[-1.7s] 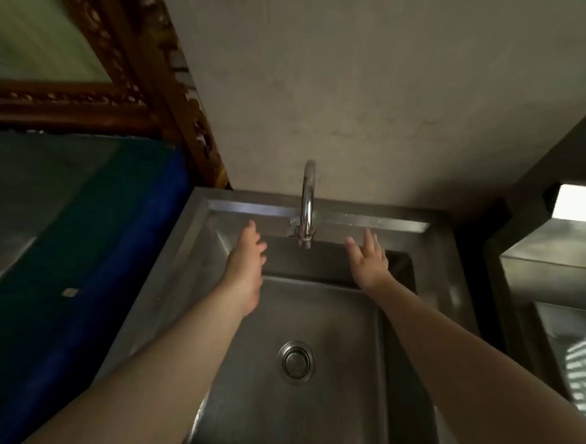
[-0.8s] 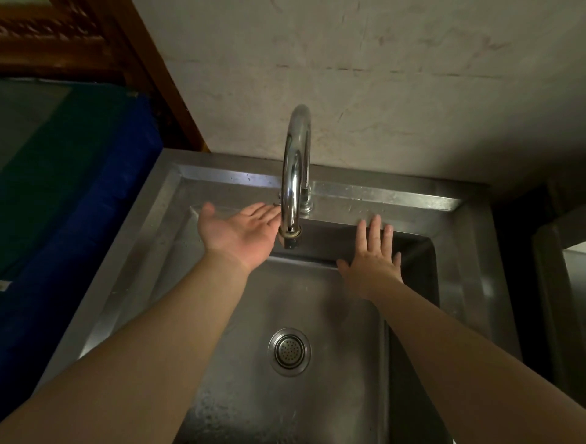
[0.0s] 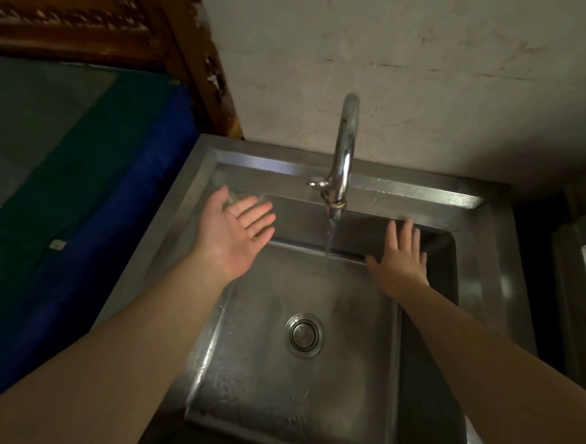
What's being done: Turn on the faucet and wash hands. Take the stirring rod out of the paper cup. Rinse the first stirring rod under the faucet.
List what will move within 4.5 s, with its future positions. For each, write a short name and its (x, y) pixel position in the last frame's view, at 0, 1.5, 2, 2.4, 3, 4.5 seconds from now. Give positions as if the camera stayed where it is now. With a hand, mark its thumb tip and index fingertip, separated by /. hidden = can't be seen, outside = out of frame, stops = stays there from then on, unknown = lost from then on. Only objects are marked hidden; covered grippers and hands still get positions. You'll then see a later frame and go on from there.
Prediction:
twisted metal stirring rod with fork end: hidden outside outside outside outside (392, 291)
left hand: (231, 188)/(263, 199) outside outside outside outside (321, 250)/(325, 249)
right hand: (368, 256)/(392, 221) outside outside outside outside (408, 299)/(400, 296)

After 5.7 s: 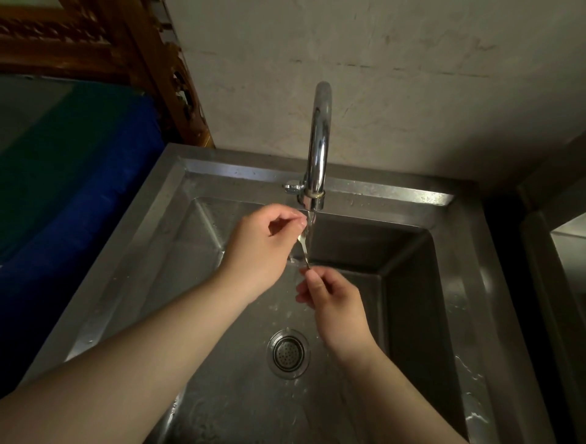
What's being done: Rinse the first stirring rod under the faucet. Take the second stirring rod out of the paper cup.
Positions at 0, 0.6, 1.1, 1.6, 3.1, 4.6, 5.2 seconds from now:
twisted metal stirring rod with fork end: (310, 273) (306, 263) (310, 260) (304, 262) (310, 314) (325, 367) (324, 355)
left hand: (301, 218)/(307, 222) (299, 235)/(305, 237) (304, 236)/(303, 231) (297, 259)/(300, 261) (320, 329)/(311, 324) (179, 300)/(160, 267) outside
right hand: (309, 271)/(297, 276) (324, 293)/(314, 295) (340, 299)/(330, 302) (314, 254)/(313, 255) (313, 361)/(309, 355) (324, 391)/(320, 394) (31, 440)/(24, 443)

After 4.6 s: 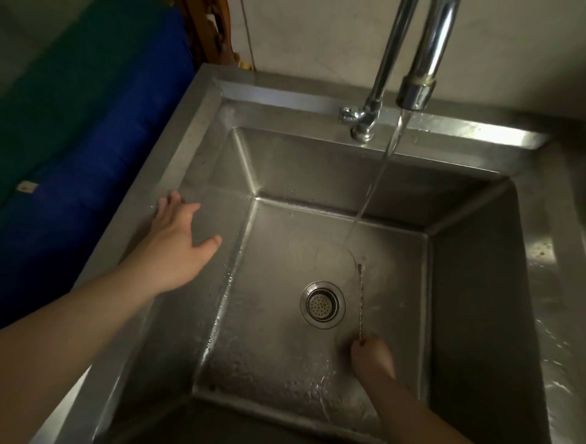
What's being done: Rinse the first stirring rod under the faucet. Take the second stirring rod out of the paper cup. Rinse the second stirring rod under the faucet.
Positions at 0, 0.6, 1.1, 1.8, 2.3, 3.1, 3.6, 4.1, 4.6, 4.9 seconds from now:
twisted metal stirring rod with fork end: hidden hidden outside outside outside (297, 252) (440, 246) (406, 245) (381, 201) (385, 237)
left hand: (219, 234)/(198, 199) outside outside outside outside (150, 255)/(156, 252) (351, 190)/(357, 190) (381, 179)/(392, 182) (372, 177)/(383, 173) (391, 178)/(406, 158)
right hand: (361, 343)/(355, 345) (77, 353)/(71, 356) outside outside outside (380, 245)/(353, 252) (475, 270)/(467, 264) (413, 238)/(405, 236) (382, 188)/(365, 207) (390, 181)/(369, 203)

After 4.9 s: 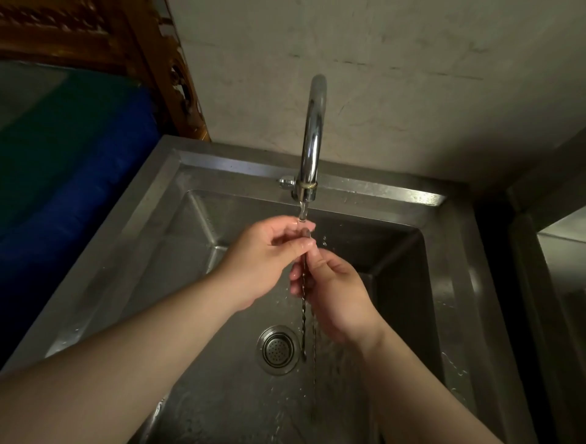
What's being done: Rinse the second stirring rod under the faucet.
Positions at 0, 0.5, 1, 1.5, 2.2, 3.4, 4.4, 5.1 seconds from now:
twisted metal stirring rod with fork end: (304, 291) (306, 264) (300, 249) (305, 264) (312, 286) (304, 362) (302, 358) (302, 358)
left hand: (307, 243)/(316, 228) (298, 216)/(305, 212) (264, 222)/(266, 221) (305, 279)/(314, 273) (308, 256)/(308, 248) (184, 292)/(172, 260) (189, 296)/(176, 269) (187, 297)/(176, 268)
right hand: (306, 245)/(292, 263) (303, 268)/(294, 273) (330, 266)/(327, 269) (295, 217)/(291, 227) (337, 326)/(325, 319) (308, 381)/(305, 383) (320, 266)/(315, 258) (294, 225)/(280, 183)

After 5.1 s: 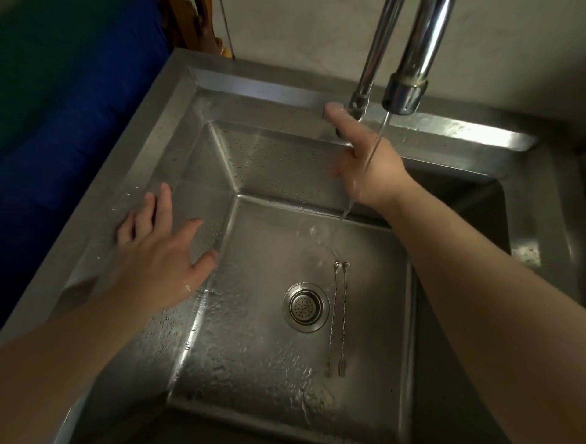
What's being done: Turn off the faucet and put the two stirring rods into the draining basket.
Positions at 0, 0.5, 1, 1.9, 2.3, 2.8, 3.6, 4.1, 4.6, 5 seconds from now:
twisted metal stirring rod with fork end: (344, 319) (344, 319) (344, 319) (345, 318) (346, 329) (350, 325) hidden hidden outside outside
twisted metal stirring rod with fork end: (332, 319) (332, 319) (332, 319) (334, 317) (324, 317) (319, 311) hidden hidden hidden outside
left hand: (211, 248)/(197, 215) (212, 249)/(197, 211) (317, 304)/(313, 290) (333, 327)/(328, 326) (319, 321)/(316, 319) (319, 317)/(315, 320) unknown
right hand: (342, 166)/(328, 109) (348, 173)/(330, 121) (360, 316)/(358, 318) (344, 329)/(340, 330) (352, 324)/(346, 323) (352, 327)/(349, 328) unknown

